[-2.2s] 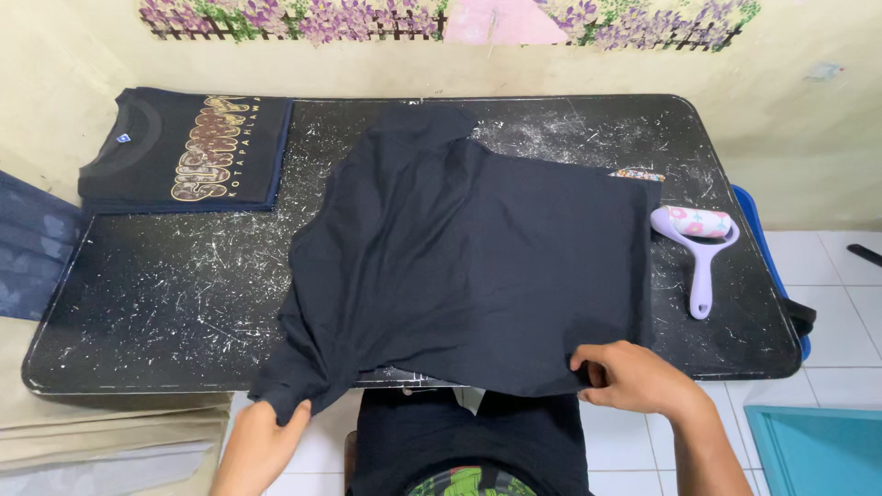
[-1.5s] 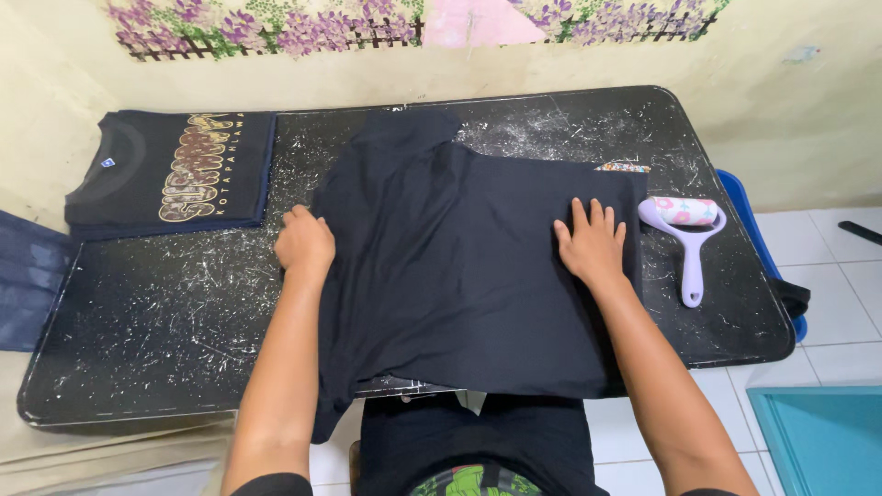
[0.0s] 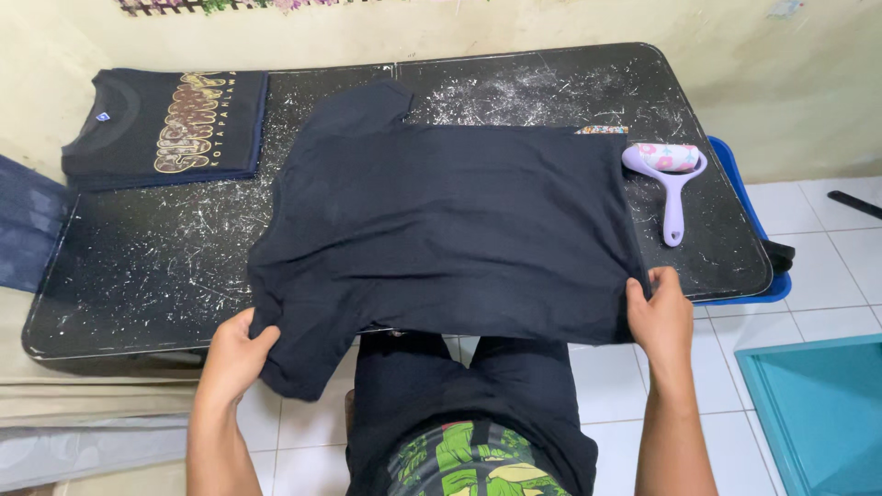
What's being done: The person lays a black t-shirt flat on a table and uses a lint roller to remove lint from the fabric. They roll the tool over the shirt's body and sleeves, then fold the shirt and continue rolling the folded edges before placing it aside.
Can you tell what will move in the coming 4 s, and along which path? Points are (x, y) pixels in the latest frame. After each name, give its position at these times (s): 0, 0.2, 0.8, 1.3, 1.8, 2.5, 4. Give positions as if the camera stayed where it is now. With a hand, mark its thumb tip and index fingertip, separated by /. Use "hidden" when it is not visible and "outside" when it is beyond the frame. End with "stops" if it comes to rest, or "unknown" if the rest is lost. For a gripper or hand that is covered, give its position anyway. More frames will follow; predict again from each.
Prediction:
black t-shirt: (441, 234) (442, 248) (439, 232) (443, 228) (425, 213) (430, 209) (464, 196)
lilac lint roller: (670, 179) (670, 179) (670, 179) (670, 179) (670, 179) (670, 179) (649, 185)
left hand: (278, 328)/(283, 319) (282, 372)/(277, 360) (314, 207)/(311, 191) (349, 115)/(325, 100) (354, 103)/(342, 88) (343, 79)/(333, 52) (619, 147)/(614, 142)
right hand: (633, 284)/(650, 283) (634, 294)/(662, 282) (580, 199)/(576, 190) (419, 125)/(423, 109) (383, 114)/(391, 92) (407, 88)/(411, 74) (659, 212)/(670, 186)

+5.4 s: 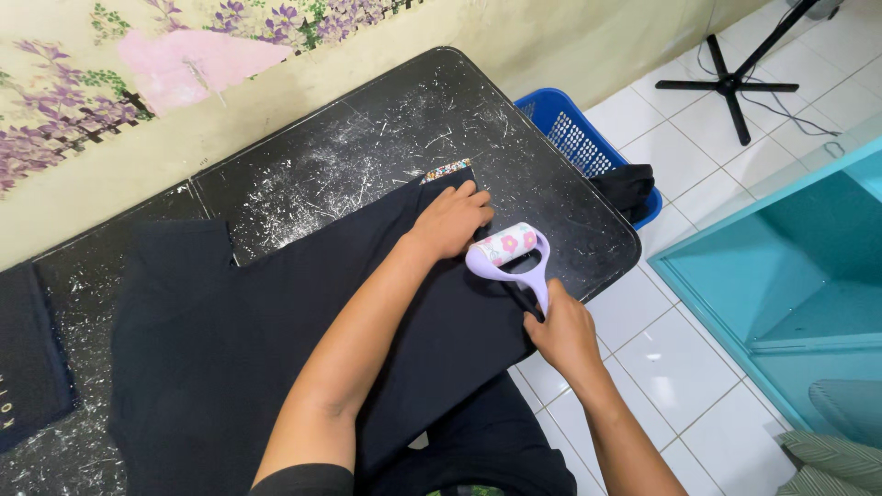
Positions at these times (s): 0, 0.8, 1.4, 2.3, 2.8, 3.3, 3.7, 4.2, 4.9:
black t-shirt: (303, 358) (294, 354) (324, 355) stops
lilac lint roller: (517, 265) (549, 243) (451, 197) (420, 171) (409, 170) (369, 201) (371, 226) (312, 239) (238, 299)
left hand: (468, 235)/(480, 226) (463, 199)/(459, 174) (411, 204)/(416, 178) (385, 224)/(378, 201) (374, 231)/(358, 201) (311, 274)/(278, 249) (311, 273)/(274, 248) (275, 294)/(238, 264) (209, 320)/(178, 291)
right hand: (526, 316)/(546, 305) (546, 283)/(566, 272) (461, 225)/(457, 197) (437, 191)/(431, 167) (425, 192)/(419, 169) (391, 223)/(384, 202) (399, 242)/(387, 221) (355, 249)/(339, 229) (273, 314)/(261, 292)

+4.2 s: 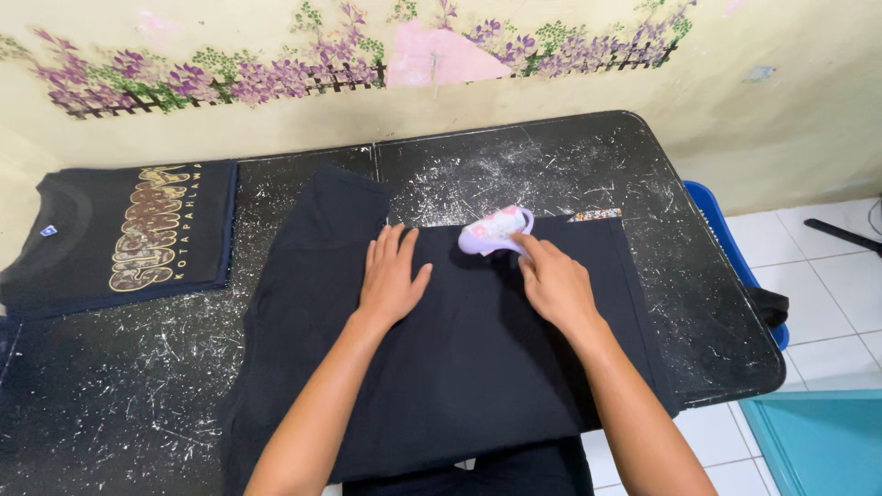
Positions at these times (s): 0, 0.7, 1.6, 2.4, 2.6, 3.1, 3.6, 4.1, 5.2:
lilac lint roller: (500, 236) (418, 256) (353, 220) (302, 229) (297, 225) (311, 238) (323, 228) (308, 214) (317, 173)
left hand: (428, 266)/(413, 228) (365, 261)/(353, 227) (303, 265)/(296, 235) (263, 256)/(257, 239) (270, 260)/(259, 252) (267, 262)/(254, 257) (265, 261)/(253, 247) (267, 262)/(262, 233) (292, 262)/(300, 229)
right hand: (525, 261)/(518, 237) (430, 282)/(428, 259) (358, 243)/(359, 223) (323, 252)/(311, 233) (315, 246)/(304, 227) (342, 245)/(322, 233) (355, 234)/(333, 221) (337, 219)/(318, 208) (342, 188)/(327, 171)

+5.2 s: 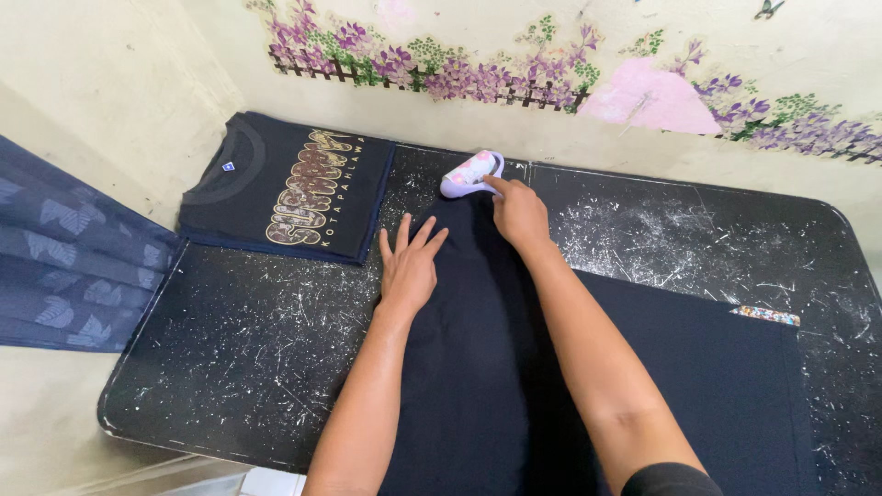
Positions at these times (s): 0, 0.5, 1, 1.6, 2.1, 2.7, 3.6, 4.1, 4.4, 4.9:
lilac lint roller: (477, 178) (511, 210) (569, 207) (554, 228) (539, 238) (518, 242) (513, 235) (521, 232) (494, 213) (477, 182)
left hand: (426, 259)/(443, 229) (454, 268)/(461, 237) (459, 268)/(458, 234) (459, 269)/(456, 234) (458, 268)/(453, 234) (457, 267)/(452, 232) (457, 269)/(441, 232) (466, 273)/(456, 231) (465, 273)/(450, 233) (443, 252)/(436, 233)
right hand: (497, 199)/(486, 177) (537, 225)/(522, 208) (591, 229)/(581, 206) (580, 234)/(568, 224) (559, 240)/(554, 230) (538, 243)/(532, 235) (537, 235)/(530, 226) (541, 239)/(538, 226) (508, 216)/(508, 209) (491, 206)/(489, 179)

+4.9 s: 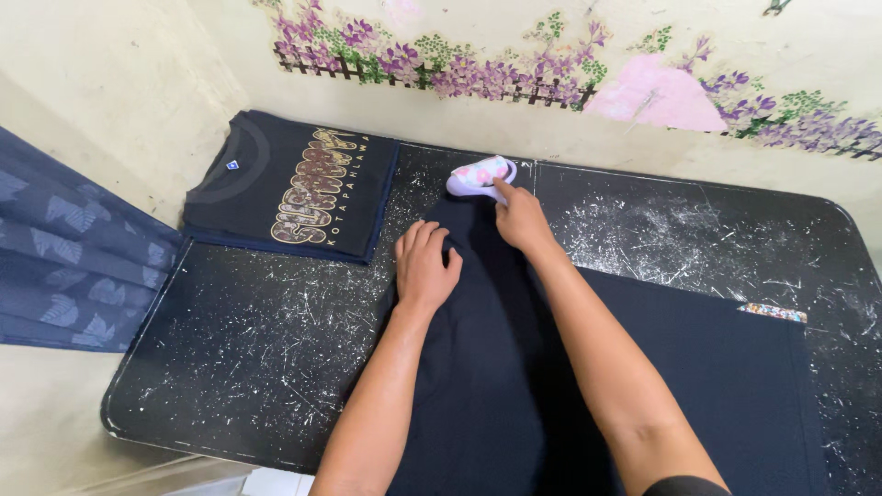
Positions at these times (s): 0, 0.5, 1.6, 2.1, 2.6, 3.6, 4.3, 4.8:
lilac lint roller: (485, 180) (475, 226) (440, 217) (523, 224) (485, 192) (527, 211) (544, 293) (430, 282)
left hand: (452, 250)/(444, 231) (417, 245)/(409, 227) (407, 246)/(401, 223) (442, 252)/(440, 235) (445, 255)/(430, 227) (452, 259)/(443, 227) (405, 250)/(412, 225) (381, 304)/(370, 305)
right hand: (499, 204)/(496, 177) (490, 245)/(481, 225) (461, 233)/(449, 217) (552, 237)/(536, 220) (503, 216)/(494, 195) (548, 218)/(545, 204) (570, 294)/(560, 280) (448, 284)/(443, 270)

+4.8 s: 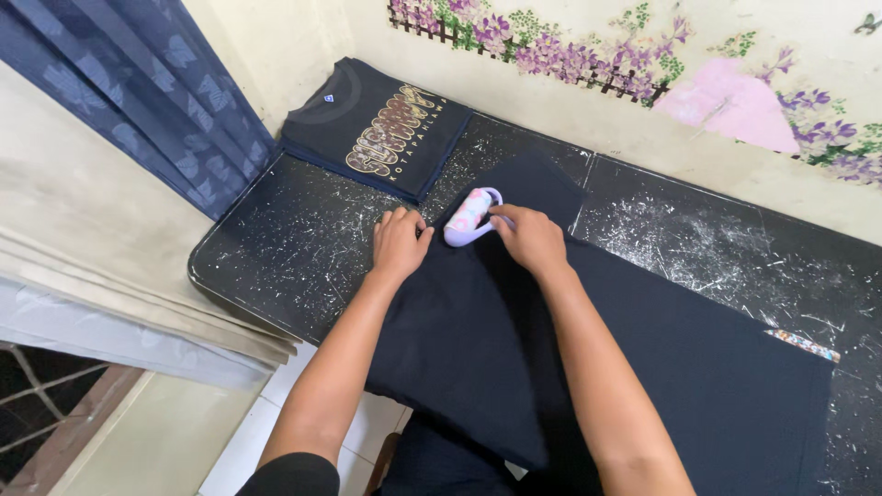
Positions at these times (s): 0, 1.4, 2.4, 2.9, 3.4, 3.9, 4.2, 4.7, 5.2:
lilac lint roller: (478, 218) (571, 261) (698, 319) (615, 281) (775, 347) (717, 323) (800, 364) (677, 306) (693, 311)
left hand: (430, 230)/(421, 227) (435, 240)/(441, 224) (524, 256)/(518, 222) (554, 268)/(552, 236) (569, 268)/(571, 233) (599, 280)/(600, 246) (597, 280)/(600, 245) (607, 284)/(617, 254) (624, 295)/(639, 262)
right hand: (493, 222)/(492, 211) (590, 264)/(588, 252) (718, 313)/(730, 317) (633, 271)/(641, 275) (800, 341)/(811, 345) (740, 317)/(747, 316) (828, 358)/(843, 361) (696, 295)/(704, 296) (721, 303)/(728, 307)

